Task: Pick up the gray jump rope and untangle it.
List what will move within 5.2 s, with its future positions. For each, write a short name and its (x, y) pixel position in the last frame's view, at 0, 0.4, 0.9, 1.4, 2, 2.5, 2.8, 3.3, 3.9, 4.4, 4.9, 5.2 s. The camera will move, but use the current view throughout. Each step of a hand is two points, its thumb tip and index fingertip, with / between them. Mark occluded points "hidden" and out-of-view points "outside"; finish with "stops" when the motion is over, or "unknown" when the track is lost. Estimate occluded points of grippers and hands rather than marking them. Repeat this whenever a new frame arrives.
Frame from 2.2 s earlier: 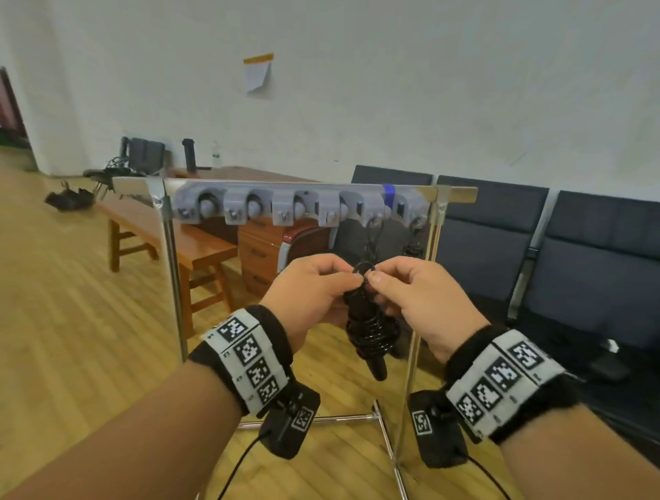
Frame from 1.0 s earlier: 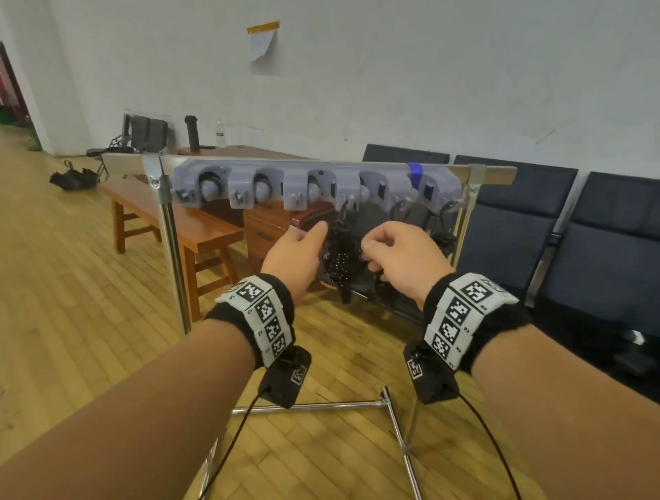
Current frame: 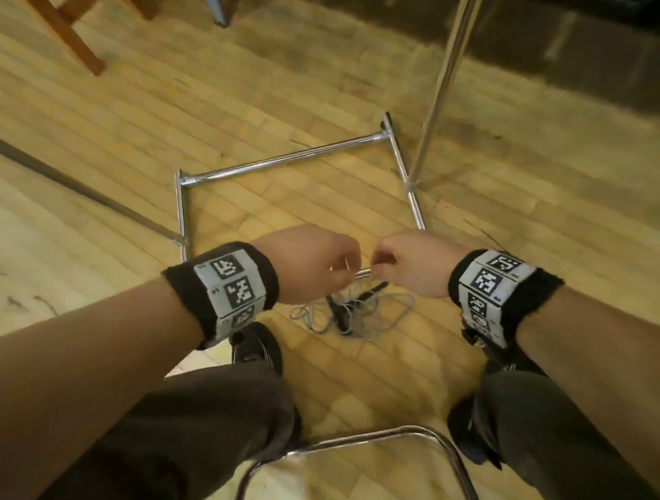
gray jump rope with black handles: (353, 311) (353, 311) (351, 318) (392, 297) (390, 284) (390, 194) (407, 241) (403, 227) (408, 223) (421, 227) (408, 241) (414, 228)
left hand: (355, 267)/(356, 268) (334, 311)/(345, 303) (337, 316)/(342, 316) (373, 260)/(378, 253) (437, 207)/(436, 225) (269, 4)/(275, 81) (412, 203)/(417, 197) (419, 151)/(418, 170) (415, 197)/(402, 190) (437, 184)/(441, 199) (444, 198)/(441, 219) (405, 176)/(405, 194)
right hand: (369, 266)/(372, 270) (375, 296)/(377, 303) (371, 298)/(368, 299) (405, 275)/(418, 279) (468, 271)/(458, 209) (421, 251)/(419, 274) (423, 231)/(416, 256) (410, 260)/(395, 234) (471, 163)/(437, 215) (463, 199)/(435, 216) (426, 216)/(445, 217) (454, 209)/(459, 215)

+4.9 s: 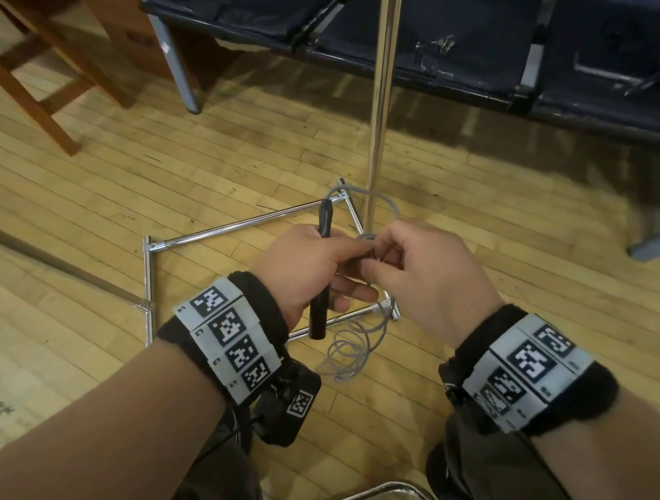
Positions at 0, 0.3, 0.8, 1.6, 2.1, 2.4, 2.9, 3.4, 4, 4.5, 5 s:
gray jump rope with black handles: (349, 283) (353, 272) (356, 272) (358, 276) (355, 280) (354, 278) (356, 279) (356, 271) (359, 268) (378, 283) (353, 260)
left hand: (371, 247)/(373, 264) (342, 231)/(345, 245) (346, 227)/(348, 243) (351, 245)/(350, 265) (355, 242)/(354, 260) (342, 240)/(341, 258) (354, 238)/(352, 260) (322, 247)/(318, 265) (326, 260)/(332, 272) (306, 238)/(306, 258) (377, 210)/(385, 238)
right hand: (359, 262)/(375, 262) (379, 255)/(381, 259) (406, 256)/(398, 220) (387, 256)/(377, 182) (370, 252)/(379, 264) (436, 229)/(433, 228) (372, 245)/(378, 269) (494, 173)/(479, 197) (505, 165)/(509, 179) (510, 180)/(503, 188) (352, 249)/(333, 228)

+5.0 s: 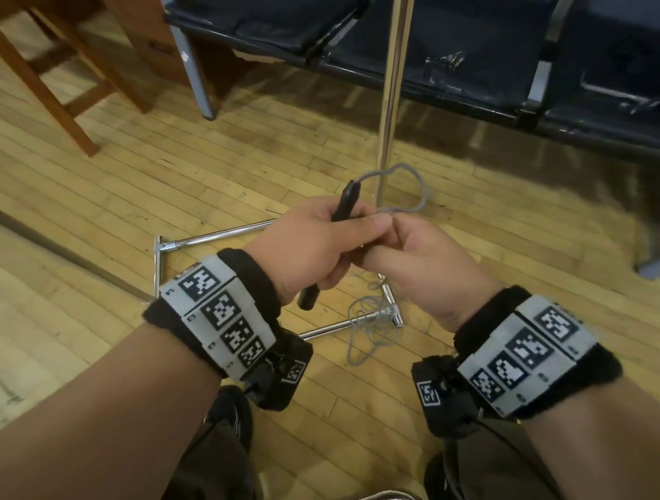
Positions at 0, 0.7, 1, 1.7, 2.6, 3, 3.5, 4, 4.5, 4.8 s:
gray jump rope with black handles: (356, 263) (357, 260) (367, 285) (356, 300) (364, 291) (354, 271) (362, 279) (339, 251) (366, 236) (380, 272)
left hand: (380, 216)/(387, 243) (257, 197)/(269, 224) (377, 244)/(386, 246) (245, 178)/(246, 200) (329, 199)/(336, 198) (307, 168)/(301, 197) (361, 206)/(373, 202) (301, 163)/(298, 183) (368, 207)/(381, 193) (383, 217)/(399, 218)
right hand: (356, 252)/(338, 232) (420, 244)/(419, 271) (369, 250)/(370, 273) (444, 254)/(449, 278) (429, 262)/(434, 286) (436, 256)/(447, 287) (393, 259)/(392, 276) (453, 251)/(459, 276) (403, 252)/(399, 272) (400, 249)/(399, 278)

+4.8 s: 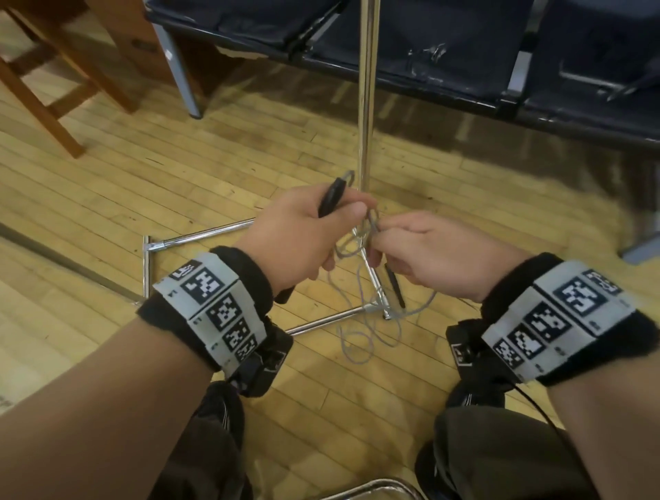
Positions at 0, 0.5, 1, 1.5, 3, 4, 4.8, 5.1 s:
gray jump rope with black handles: (356, 258) (317, 242) (343, 244) (324, 270) (352, 266) (351, 279) (356, 279) (340, 252)
left hand: (357, 204)/(373, 204) (266, 146)/(265, 164) (375, 218)/(371, 242) (286, 164)/(294, 172) (385, 215)/(382, 246) (393, 264)/(377, 259) (381, 222)/(377, 229) (339, 176)/(343, 180)
right hand: (375, 235)/(375, 263) (448, 236)/(459, 267) (378, 224)/(376, 251) (431, 248)/(440, 273) (414, 176)/(406, 188) (376, 211)/(381, 240) (378, 217)/(375, 229) (362, 231)/(354, 254)

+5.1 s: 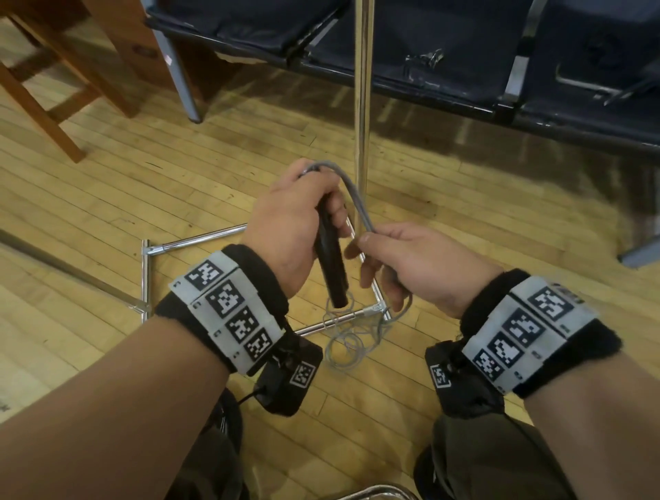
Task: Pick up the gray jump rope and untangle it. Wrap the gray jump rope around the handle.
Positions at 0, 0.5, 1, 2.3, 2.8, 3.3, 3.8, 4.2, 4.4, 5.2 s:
gray jump rope with black handles: (334, 258) (335, 237) (342, 259) (342, 229) (341, 252) (353, 255) (350, 276) (345, 224) (344, 243) (332, 196)
left hand: (333, 183)/(336, 187) (306, 160)/(308, 160) (338, 242)/(309, 235) (349, 252)/(338, 252) (341, 283)/(323, 271) (350, 283)/(337, 265) (343, 300)/(331, 273) (346, 246)/(345, 244) (332, 252)/(327, 255) (339, 226)/(340, 211)
right hand: (357, 237)/(349, 260) (346, 221)/(336, 255) (355, 233)/(371, 260) (371, 225)/(365, 253) (369, 225)/(363, 242) (383, 214)/(373, 227) (381, 213)/(365, 225) (385, 214)/(372, 232) (365, 254)/(371, 265) (359, 226)/(361, 264)

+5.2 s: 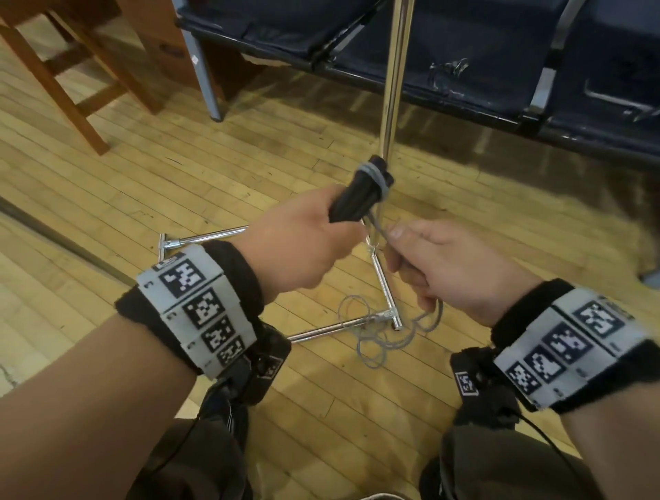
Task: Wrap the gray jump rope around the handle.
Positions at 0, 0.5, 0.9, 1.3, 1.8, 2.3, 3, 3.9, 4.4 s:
gray jump rope with black handles: (361, 201) (410, 323) (393, 230) (379, 323) (377, 208) (397, 324) (385, 227) (367, 213) (378, 325)
left hand: (367, 231)/(369, 216) (386, 331)/(395, 327) (394, 255)/(385, 259) (364, 310)/(356, 322) (380, 242)/(369, 251) (368, 325)/(356, 332) (381, 247)/(358, 222) (379, 207)/(365, 229) (365, 341)/(355, 317)
right hand: (386, 232)/(386, 270) (408, 274)/(421, 281) (386, 251)/(384, 279) (372, 305)/(389, 319) (390, 249)/(394, 283) (368, 297)/(382, 308) (397, 208)/(386, 239) (381, 261)/(382, 285) (371, 276)/(384, 282)

